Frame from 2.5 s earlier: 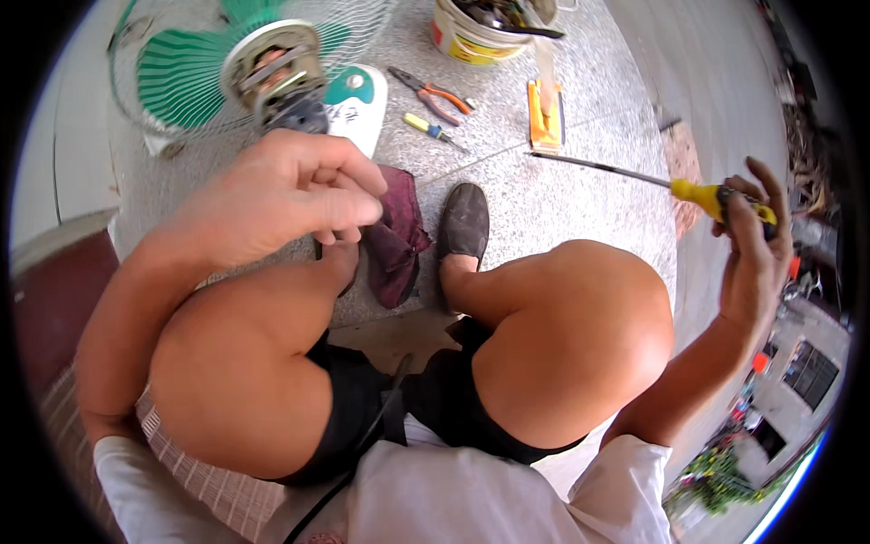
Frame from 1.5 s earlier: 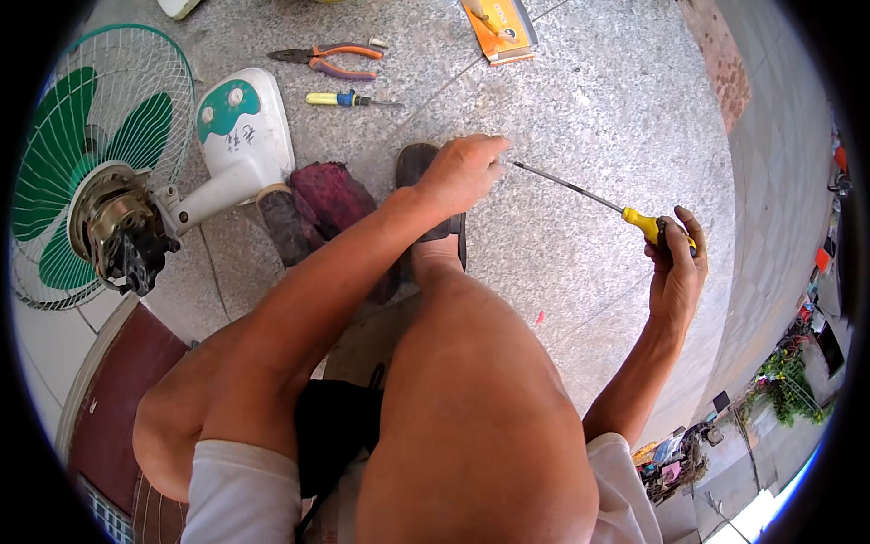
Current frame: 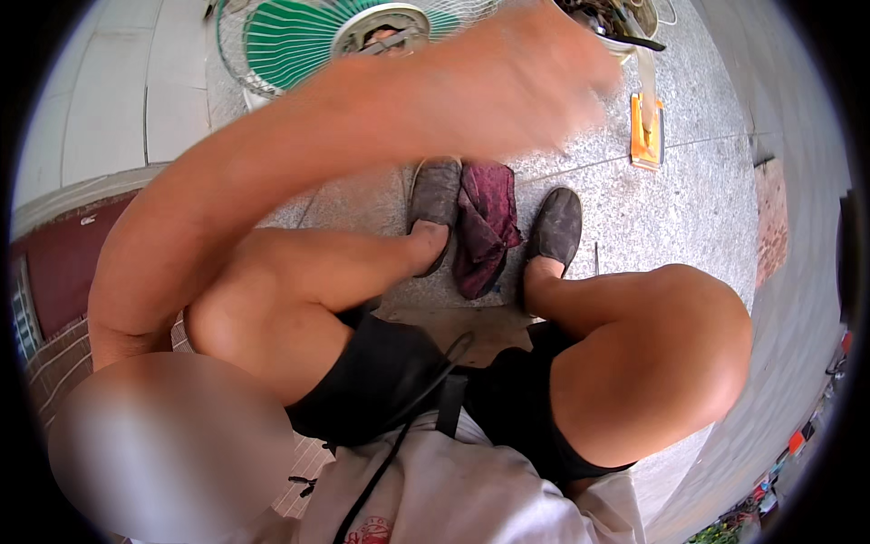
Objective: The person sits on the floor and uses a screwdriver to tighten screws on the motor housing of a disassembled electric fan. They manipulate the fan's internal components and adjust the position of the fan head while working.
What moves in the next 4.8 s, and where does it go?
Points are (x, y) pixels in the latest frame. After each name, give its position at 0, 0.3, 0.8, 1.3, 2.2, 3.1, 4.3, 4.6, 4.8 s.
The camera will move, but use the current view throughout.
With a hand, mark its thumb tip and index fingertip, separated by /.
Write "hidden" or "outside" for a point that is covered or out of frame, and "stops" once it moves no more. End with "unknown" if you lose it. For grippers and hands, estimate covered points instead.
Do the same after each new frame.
long screwdriver with yellow and black handle: (597, 261) (597, 261) (597, 261) (597, 261) (597, 261) (597, 261) (788, 349) (748, 263) (592, 172)
white table fan with green blades: (386, 41) (386, 41) (388, 62) (393, 54) (394, 59) (376, 57) (376, 57) (376, 57) (387, 54)
left hand: (578, 104)/(578, 95) (366, 7)/outside (377, 52)/(391, 37) (365, 56)/(390, 36) (364, 53)/(387, 29) (315, 103)/(323, 89) (363, 130)/(378, 121) (375, 119)/(417, 113) (382, 111)/(427, 101)
right hand: (641, 326)/(633, 327) (723, 235)/(714, 233) (409, 107)/(448, 109) (390, 105)/(418, 94) (407, 105)/(432, 109) (621, 321)/(645, 298) (770, 368)/(773, 348) (722, 345)/(746, 287) (547, 284)/(581, 226)

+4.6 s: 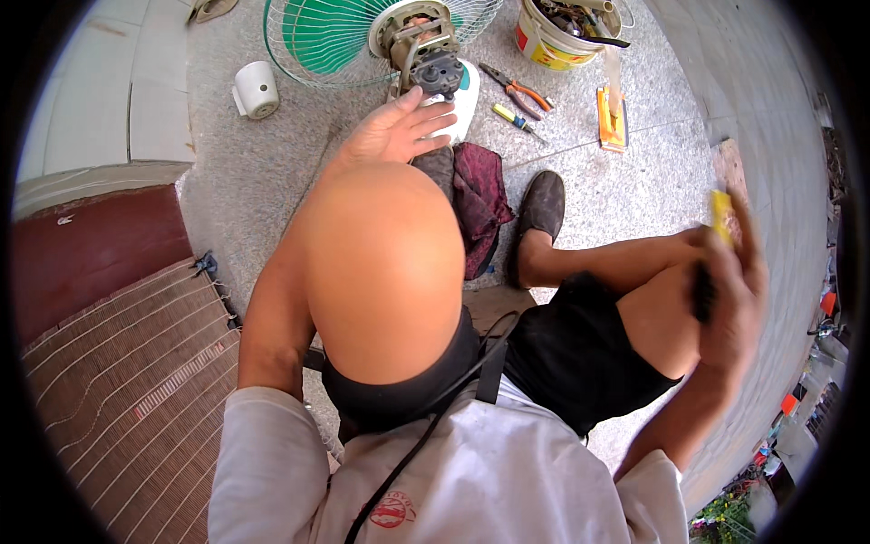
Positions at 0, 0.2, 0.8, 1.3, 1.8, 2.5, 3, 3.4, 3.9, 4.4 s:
long screwdriver with yellow and black handle: (719, 194) (589, 141) (521, 195) (519, 193) (518, 196) (519, 197) (515, 197) (515, 197) (526, 183) (528, 182)
left hand: (419, 91)/(443, 96) (427, 84)/(455, 85) (423, 66)/(464, 75) stops
right hand: (715, 234)/(721, 202) (580, 200)/(594, 164) (520, 240)/(533, 209) (516, 236)/(528, 206) (519, 240)/(532, 203) (519, 239)/(531, 203) (516, 236)/(525, 202) (553, 201)/(503, 209) (536, 202)/(542, 192) (542, 203)/(533, 214)

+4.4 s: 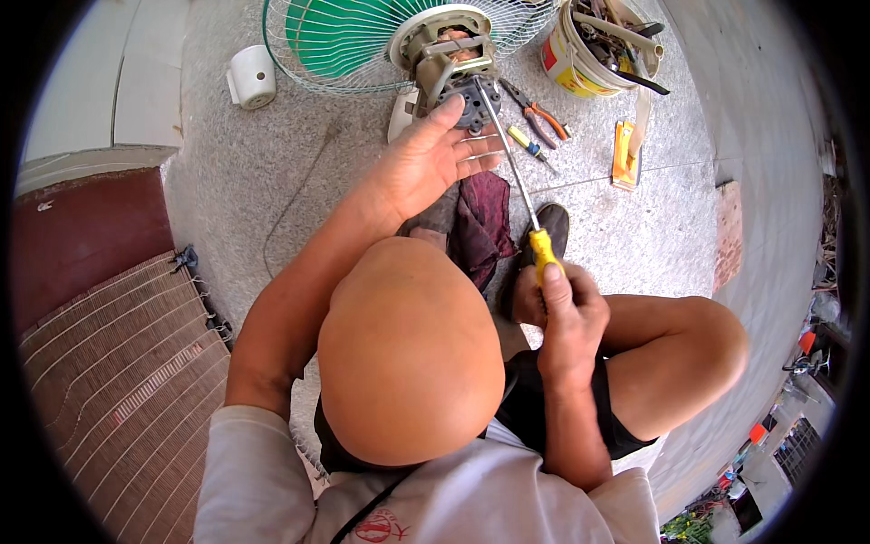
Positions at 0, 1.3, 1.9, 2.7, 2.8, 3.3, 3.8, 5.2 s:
long screwdriver with yellow and black handle: (534, 223) (543, 217) (547, 217) (549, 217) (552, 214) (552, 214) (540, 218) (528, 226)
right hand: (555, 266)/(541, 270) (609, 265)/(543, 264) (594, 268)/(553, 265) (602, 269)/(544, 278) (612, 267)/(562, 262) (604, 268)/(560, 261) (588, 263)/(545, 262) (551, 257)/(527, 258)

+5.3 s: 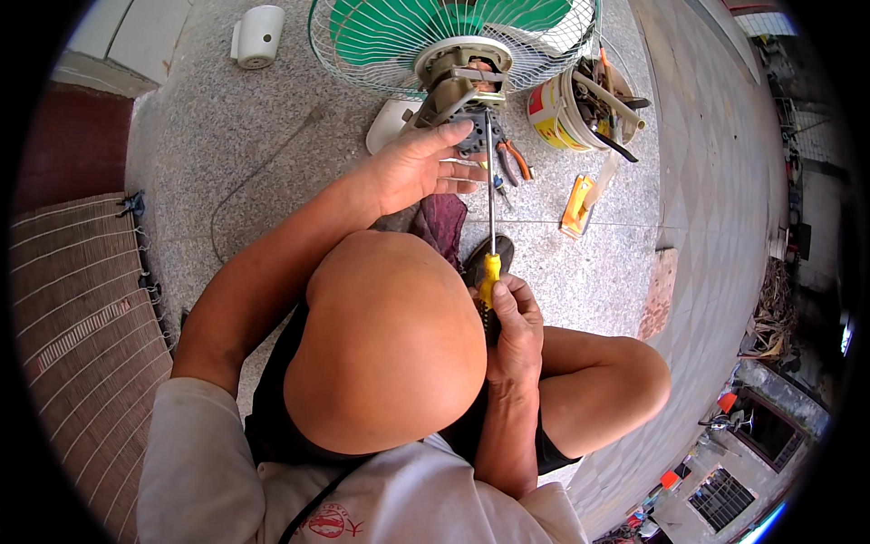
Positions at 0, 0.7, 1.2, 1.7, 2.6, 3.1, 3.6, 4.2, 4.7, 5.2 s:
long screwdriver with yellow and black handle: (492, 245) (482, 246) (482, 244) (480, 243) (555, 160) (535, 128) (535, 124) (525, 117) (532, 117) (546, 134)
right hand: (512, 280)/(487, 276) (490, 271)/(473, 270) (487, 267)/(471, 263) (480, 267)/(474, 259) (515, 151)/(511, 155) (497, 110)/(495, 118) (494, 107)/(493, 115) (489, 113)/(496, 120) (491, 109)/(492, 115) (510, 126)/(512, 132)

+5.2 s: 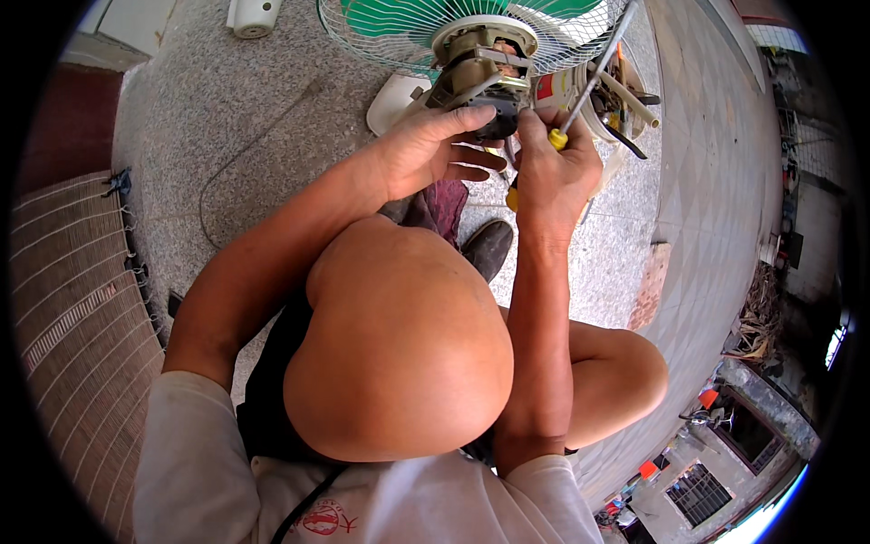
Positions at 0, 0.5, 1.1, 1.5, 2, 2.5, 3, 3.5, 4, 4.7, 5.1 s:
long screwdriver with yellow and black handle: (565, 125) (578, 145) (690, 233) (530, 287) (553, 294) (588, 308) (616, 306) (596, 305) (586, 278) (576, 249) (573, 232)
white table fan with green blades: (483, 64) (483, 68) (489, 70) (489, 70) (483, 67) (471, 58) (484, 59) (461, 12) (388, 73) (369, 92) (372, 89)
left hand: (485, 107)/(506, 118) (481, 115)/(501, 120) (464, 132)/(467, 127) (428, 134)/(443, 67) (448, 131)/(521, 79) (436, 84)/(515, 74) (446, 89)/(529, 67) (453, 33)/outside (394, 61)/(375, 21) (377, 81)/(362, 54) (354, 75)/(355, 48)
right hand: (530, 113)/(529, 119) (553, 127)/(544, 134) (672, 231)/(664, 236) (519, 295)/(517, 299) (540, 348)/(543, 341) (555, 346)/(574, 332) (541, 341)/(586, 328) (537, 334)/(565, 333) (570, 284)/(562, 288) (564, 250)/(557, 258) (560, 248)/(556, 232)

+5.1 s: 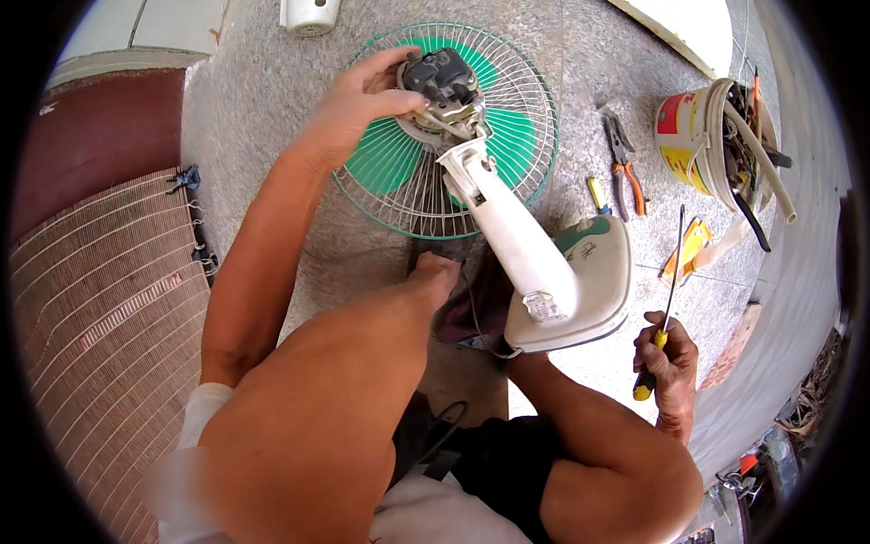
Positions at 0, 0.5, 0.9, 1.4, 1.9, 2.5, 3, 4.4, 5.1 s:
long screwdriver with yellow and black handle: (665, 325) (675, 257) (631, 173) (584, 200) (578, 209) (592, 200) (596, 193) (592, 202) (587, 203)
white table fan with green blades: (446, 114) (442, 115) (445, 115) (442, 113) (443, 114) (469, 101) (477, 98) (453, 110) (453, 107)
left hand: (417, 100)/(422, 57) (401, 95)/(414, 58) (416, 115)/(407, 62) (429, 115)/(407, 62) (433, 114)/(413, 63) (466, 96)/(443, 44) (474, 95)/(446, 45) (427, 103)/(430, 97) (427, 96)/(430, 104)
right hand: (644, 345)/(647, 316) (674, 314)/(677, 255) (646, 247)/(649, 174) (622, 256)/(601, 205) (623, 263)/(593, 215) (639, 251)/(604, 207) (639, 249)/(609, 203) (626, 267)/(615, 216) (623, 265)/(612, 214)

